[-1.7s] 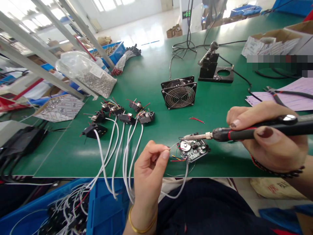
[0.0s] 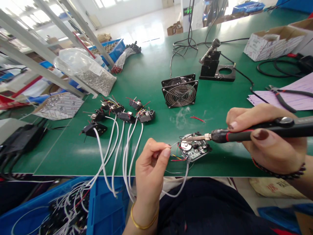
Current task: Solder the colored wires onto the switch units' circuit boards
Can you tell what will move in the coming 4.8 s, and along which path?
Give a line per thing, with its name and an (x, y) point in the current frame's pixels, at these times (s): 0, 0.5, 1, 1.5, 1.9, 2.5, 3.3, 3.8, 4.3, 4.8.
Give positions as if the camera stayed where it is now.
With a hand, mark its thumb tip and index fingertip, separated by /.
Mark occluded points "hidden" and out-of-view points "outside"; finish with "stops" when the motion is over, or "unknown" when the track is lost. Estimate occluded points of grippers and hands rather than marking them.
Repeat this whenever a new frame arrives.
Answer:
black and red soldering iron: (236, 136) (237, 135) (260, 127) (256, 139) (256, 159) (244, 160) (249, 125) (209, 142) stops
thin silver solder wire: (172, 146) (172, 146) (161, 138) stops
left hand: (168, 148)/(170, 150) (167, 148)/(171, 150) (162, 155)/(171, 153) (176, 157)/(184, 158) (173, 160)/(188, 161) (173, 161)/(188, 162) (171, 162)/(188, 162) (173, 161)/(188, 161) (178, 164)/(185, 164) (173, 162)/(178, 165)
right hand: (251, 133)/(233, 133) (252, 132)/(233, 131) (293, 128)/(265, 122) (289, 138)/(262, 138) (279, 162)/(259, 166) (244, 167)/(244, 172) (261, 132)/(251, 120) (199, 158)/(190, 144) stops

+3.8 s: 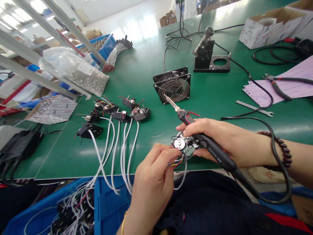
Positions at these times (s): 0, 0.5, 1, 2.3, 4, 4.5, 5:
black and red soldering iron: (202, 137) (201, 138) (201, 138) (201, 137) (237, 164) hidden hidden
left hand: (168, 158)/(183, 157) (173, 160)/(179, 161) (168, 159)/(173, 162) (169, 149)/(176, 145) (167, 157)/(180, 156) stops
right hand: (192, 153)/(182, 140) (192, 154)/(183, 142) (191, 154)/(182, 142) (191, 155)/(182, 142) (242, 172)/(237, 173) unknown

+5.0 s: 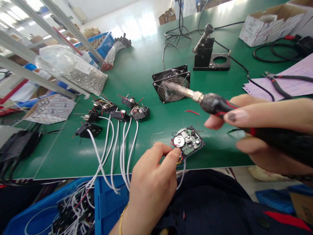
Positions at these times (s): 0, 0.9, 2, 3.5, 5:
black and red soldering iron: hidden (203, 138) (202, 136) (246, 166) (253, 130)
left hand: (168, 156)/(180, 154) (172, 156)/(179, 158) (168, 150)/(178, 153) (168, 154)/(181, 150) (166, 156)/(181, 150)

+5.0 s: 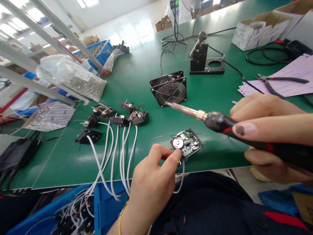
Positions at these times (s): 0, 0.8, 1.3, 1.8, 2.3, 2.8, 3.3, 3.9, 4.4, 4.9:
black and red soldering iron: (242, 133) (272, 77) (253, 87) (197, 140) (196, 139) (196, 139) (213, 146) (204, 144) (203, 155) hidden
short red wire: hidden (193, 115) (190, 111) (169, 158) (178, 162) (183, 156) (181, 146) (186, 154) (188, 157) (183, 148)
left hand: (166, 160)/(179, 153) (189, 117)/(191, 118) (183, 110)/(185, 113) (164, 149)/(165, 151) (174, 157)/(182, 159) (180, 153)/(185, 156) (186, 148)/(189, 149) (186, 155)/(191, 165) (186, 157)/(194, 168) (181, 149)/(187, 161)
right hand: (226, 143)/(221, 133) (243, 80)/(242, 69) (224, 104)/(227, 82) (190, 160)/(180, 143) (188, 158)/(178, 143) (187, 156)/(179, 141) (203, 165)/(200, 168) (194, 153)/(189, 160) (194, 160)/(194, 173) unknown

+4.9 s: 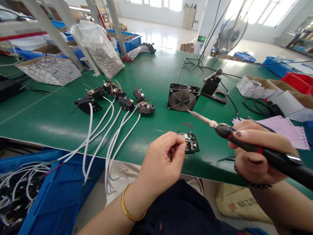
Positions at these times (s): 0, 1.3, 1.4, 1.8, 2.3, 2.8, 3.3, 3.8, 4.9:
black and red soldering iron: hidden hidden hidden (222, 147) (214, 144) (258, 115) (265, 123) (252, 126) (252, 128)
short red wire: (185, 144) (186, 143) (185, 142) (186, 141) (183, 139) (184, 137) stops
left hand: (182, 144)/(185, 155) (181, 144)/(186, 155) (181, 143)/(187, 152) (179, 141)/(187, 144) (178, 139)/(185, 143) (178, 137)/(184, 141) (178, 136)/(185, 138) stops

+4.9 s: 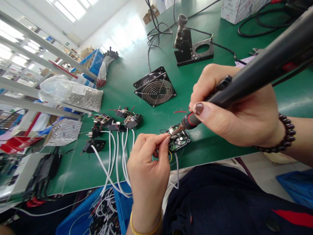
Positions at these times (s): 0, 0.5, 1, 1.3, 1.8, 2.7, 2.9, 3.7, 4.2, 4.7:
black and red soldering iron: (223, 98) (226, 59) (190, 128) (190, 129) (191, 129) (189, 129) (190, 129) (201, 135) (207, 126) hidden
short red wire: (169, 135) (169, 135) (169, 134) (167, 136) (159, 144) (159, 144) (159, 143) hidden hidden hidden
left hand: (164, 138)/(170, 138) (166, 138)/(171, 138) (165, 138)/(171, 138) (161, 138)/(166, 136) (160, 157)/(162, 156) (159, 158)/(156, 160) (166, 155)/(170, 159) (168, 135)/(174, 140) stops

